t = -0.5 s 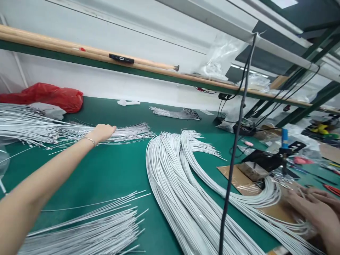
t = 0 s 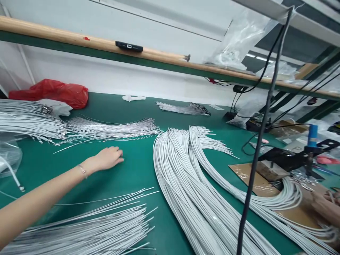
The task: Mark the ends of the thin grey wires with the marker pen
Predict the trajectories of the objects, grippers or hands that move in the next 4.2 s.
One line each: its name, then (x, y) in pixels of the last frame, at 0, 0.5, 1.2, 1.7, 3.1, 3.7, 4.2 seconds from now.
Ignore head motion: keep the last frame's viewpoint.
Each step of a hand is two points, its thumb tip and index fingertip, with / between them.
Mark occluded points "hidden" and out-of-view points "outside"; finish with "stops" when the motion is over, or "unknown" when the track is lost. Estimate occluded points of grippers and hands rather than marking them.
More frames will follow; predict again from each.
small bunch of thin grey wires: hidden hidden (100, 201) (99, 199) outside outside outside
left hand: (124, 158)/(120, 159) (97, 227)/(91, 231) (98, 208)/(87, 224) (97, 206)/(90, 214) outside outside outside

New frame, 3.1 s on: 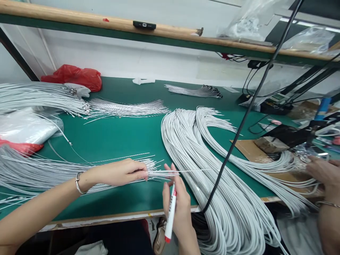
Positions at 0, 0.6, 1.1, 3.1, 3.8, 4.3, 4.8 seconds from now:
white marker pen with red end: (172, 211) (169, 212) (186, 213) (175, 220) (171, 231) (182, 224) (183, 220)
small bunch of thin grey wires: (149, 174) (151, 171) (153, 172) (130, 191) (157, 186) (158, 192) (159, 192)
right hand: (168, 183)/(176, 163) (168, 183)/(182, 167) (164, 184)/(162, 187) (157, 188)/(158, 208) (164, 196)/(171, 178) (162, 191)/(162, 205) (163, 187)/(164, 204)

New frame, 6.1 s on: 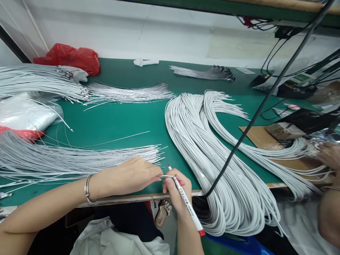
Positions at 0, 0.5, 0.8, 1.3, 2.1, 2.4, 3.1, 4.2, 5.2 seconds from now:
white marker pen with red end: (186, 201) (189, 202) (188, 203) (185, 201) (193, 200) (214, 215) (178, 193) (183, 199) (183, 201)
small bunch of thin grey wires: (164, 176) (162, 174) (163, 175) (164, 174) (165, 178) (159, 182) (102, 153) (160, 174) (157, 175)
left hand: (159, 178)/(155, 182) (158, 177)/(159, 183) (160, 176)/(159, 181) (160, 178)/(158, 180) (165, 179)/(158, 190) (162, 197)/(150, 194) (66, 143)/(61, 137) (159, 172)/(154, 182) (163, 176)/(157, 177)
right hand: (164, 176)/(165, 185) (165, 173)/(166, 181) (163, 173)/(164, 179) (162, 173)/(163, 175) (169, 171)/(174, 187) (186, 178)/(188, 197) (166, 165)/(168, 182) (163, 171)/(160, 182) (163, 172)/(163, 187)

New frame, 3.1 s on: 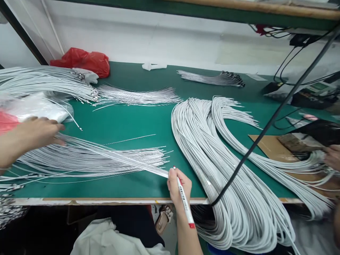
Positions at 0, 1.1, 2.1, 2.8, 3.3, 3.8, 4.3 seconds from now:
white marker pen with red end: (184, 198) (189, 205) (188, 207) (177, 188) (183, 189) (186, 196) (189, 203)
small bunch of thin grey wires: (109, 153) (165, 178) (162, 179) (162, 159) (167, 163) (150, 163) hidden
left hand: (77, 141)/(71, 135) (165, 176)/(160, 185) (168, 180)/(163, 181) (166, 157)/(162, 163) (171, 163)/(166, 169) (155, 177)/(161, 157) (140, 154)/(138, 146)
right hand: (172, 169)/(173, 187) (169, 175)/(165, 186) (169, 176)/(168, 191) (171, 165)/(170, 166) (172, 165)/(170, 163) (180, 171)/(178, 167) (182, 177)/(179, 174)

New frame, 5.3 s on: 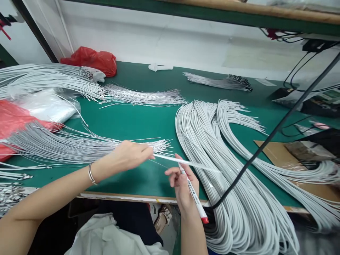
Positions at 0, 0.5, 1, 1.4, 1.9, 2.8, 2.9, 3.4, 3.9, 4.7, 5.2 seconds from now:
white marker pen with red end: (193, 193) (243, 228) (176, 214) (205, 227) (207, 234) (212, 232) (211, 231) (197, 228) (201, 225) (239, 228) (215, 216)
small bunch of thin grey wires: (156, 155) (134, 155) (138, 174) (164, 183) (179, 186) (185, 197) (185, 197) (193, 184) (195, 181) (184, 182) (181, 184)
left hand: (151, 156)/(142, 155) (102, 138)/(93, 137) (128, 170)/(131, 157) (159, 185)/(152, 192) (178, 188)/(172, 197) (186, 201)/(180, 204) (186, 199)/(182, 205) (194, 185)/(190, 194) (199, 182)/(190, 191) (186, 187)/(177, 190) (183, 187)/(175, 191)
right hand: (182, 171)/(175, 163) (232, 193)/(220, 195) (168, 182)/(159, 186) (191, 188)/(186, 187) (196, 196)/(197, 180) (188, 194)/(188, 210) (188, 195)/(186, 205) (186, 193)/(203, 179) (189, 192)/(202, 176) (224, 200)/(209, 191) (193, 187)/(192, 195)

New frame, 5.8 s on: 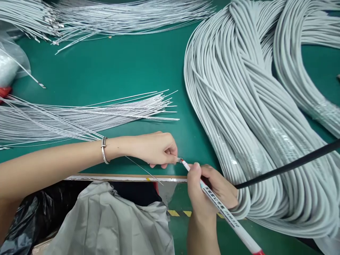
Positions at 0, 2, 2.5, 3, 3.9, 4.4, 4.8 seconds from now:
white marker pen with red end: (222, 208) (187, 164) hidden hidden (203, 196) (195, 197) (222, 220)
small bunch of thin grey wires: (178, 159) outside (123, 11) hidden hidden hidden hidden
small bunch of thin grey wires: hidden hidden hidden hidden (109, 96) (120, 142) (154, 154)
left hand: (180, 163)/(168, 170) outside/(85, 21) (143, 8)/outside (107, 137)/(115, 104) (107, 96)/(108, 103) (109, 144)/(104, 149) (148, 163)/(139, 169)
right hand: (189, 164)/(188, 175) (175, 160)/(171, 145) unknown

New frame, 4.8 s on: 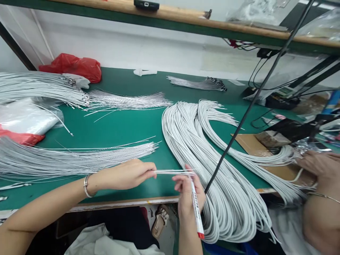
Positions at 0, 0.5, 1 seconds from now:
white marker pen with red end: (195, 205) (189, 209) (179, 215)
small bunch of thin grey wires: (158, 172) (159, 171) (165, 172)
left hand: (157, 173)/(151, 181) (159, 173)/(150, 180) (164, 173)/(157, 182)
right hand: (182, 175)/(182, 165) (183, 181)/(194, 166) (175, 184)/(185, 166)

